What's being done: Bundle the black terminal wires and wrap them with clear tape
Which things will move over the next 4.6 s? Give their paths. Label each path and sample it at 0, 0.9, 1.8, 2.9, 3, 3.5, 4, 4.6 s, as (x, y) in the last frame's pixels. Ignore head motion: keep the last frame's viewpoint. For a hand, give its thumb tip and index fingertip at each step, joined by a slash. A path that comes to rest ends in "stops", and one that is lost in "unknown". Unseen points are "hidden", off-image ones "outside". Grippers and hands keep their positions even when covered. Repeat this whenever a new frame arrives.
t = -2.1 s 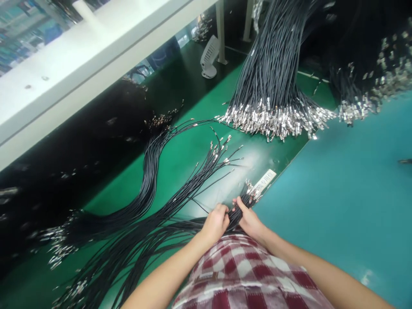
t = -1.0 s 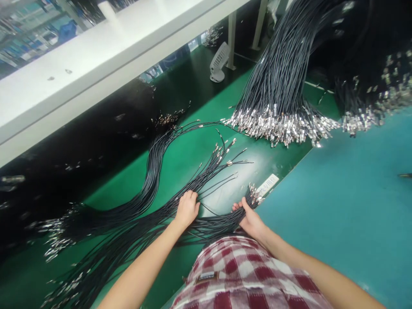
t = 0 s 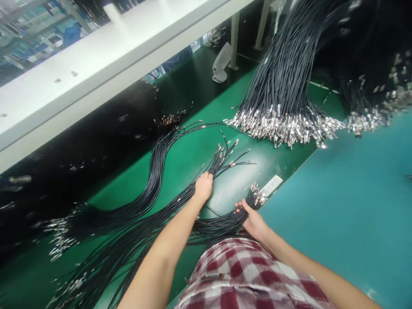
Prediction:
bundle of black terminal wires: (200, 229) (189, 231) (201, 227) (197, 229) (197, 229) (196, 229) (192, 225) (201, 228)
left hand: (210, 181)/(211, 180) (225, 207)/(224, 208) (215, 174)/(216, 176) (206, 189)/(206, 188) (207, 190)/(206, 190) (204, 192)/(205, 194) (229, 211)/(232, 216) (217, 192)/(220, 192)

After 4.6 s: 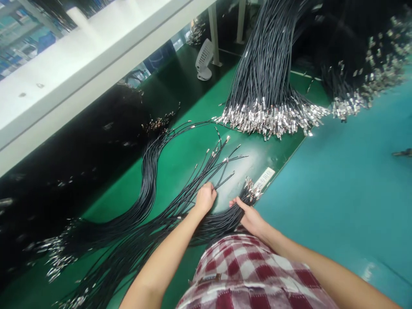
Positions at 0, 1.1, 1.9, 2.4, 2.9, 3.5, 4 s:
bundle of black terminal wires: (198, 230) (195, 230) (185, 234) (196, 236) (190, 231) stops
left hand: (212, 191)/(215, 192) (207, 186)/(209, 185) (223, 206)/(225, 213) (216, 196)/(214, 193) (198, 187)/(200, 188) (206, 254)/(201, 253) (226, 203)/(229, 207)

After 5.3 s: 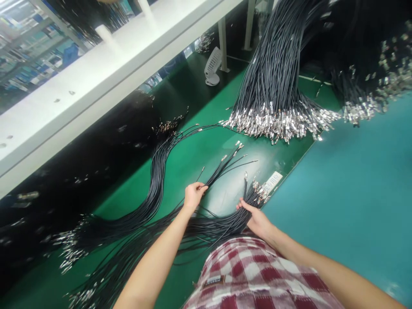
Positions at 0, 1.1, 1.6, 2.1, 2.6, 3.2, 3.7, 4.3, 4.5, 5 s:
bundle of black terminal wires: (196, 228) (205, 226) (190, 227) (191, 229) (186, 229) (198, 225) (188, 228) (200, 226) (201, 229) (197, 230)
left hand: (207, 186)/(206, 188) (215, 184)/(217, 184) (224, 204)/(224, 204) (223, 215)/(224, 220) (222, 204)/(222, 207) (211, 180)/(210, 180) (223, 222)/(225, 227) (211, 188)/(213, 186) (211, 198)/(215, 196) (204, 194)/(206, 192)

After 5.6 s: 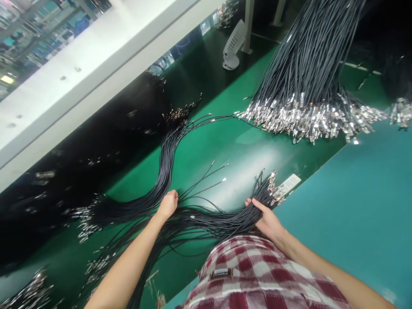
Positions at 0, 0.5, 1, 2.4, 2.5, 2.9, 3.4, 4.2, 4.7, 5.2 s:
bundle of black terminal wires: (196, 223) (192, 224) (195, 222) (185, 228) (194, 227) (192, 225) (185, 226) (189, 225) (186, 224) (185, 229)
left hand: (177, 197)/(179, 198) (177, 191)/(178, 192) (211, 231)/(216, 229) (231, 202)/(229, 202) (189, 180)/(192, 177) (160, 177)/(158, 179) (124, 172)/(121, 176) (216, 253)/(218, 256) (245, 239)/(251, 237) (252, 232)/(249, 229)

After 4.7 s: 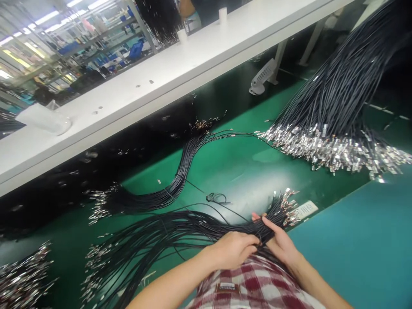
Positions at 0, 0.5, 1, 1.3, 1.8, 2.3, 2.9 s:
bundle of black terminal wires: (196, 224) (195, 229) (205, 230) (202, 227) (204, 226) (205, 226) (214, 230)

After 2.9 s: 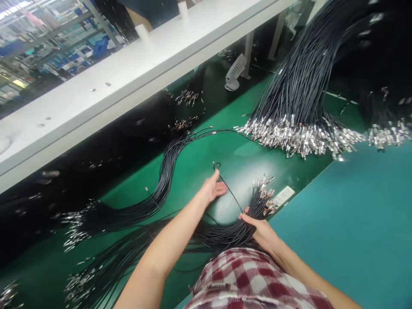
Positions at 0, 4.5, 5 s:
bundle of black terminal wires: (201, 233) (163, 260) (163, 260)
roll of clear tape: (3, 143) (146, 233) (206, 255)
right hand: (244, 216)/(245, 211) (125, 253)/(124, 231) (203, 270)/(194, 244)

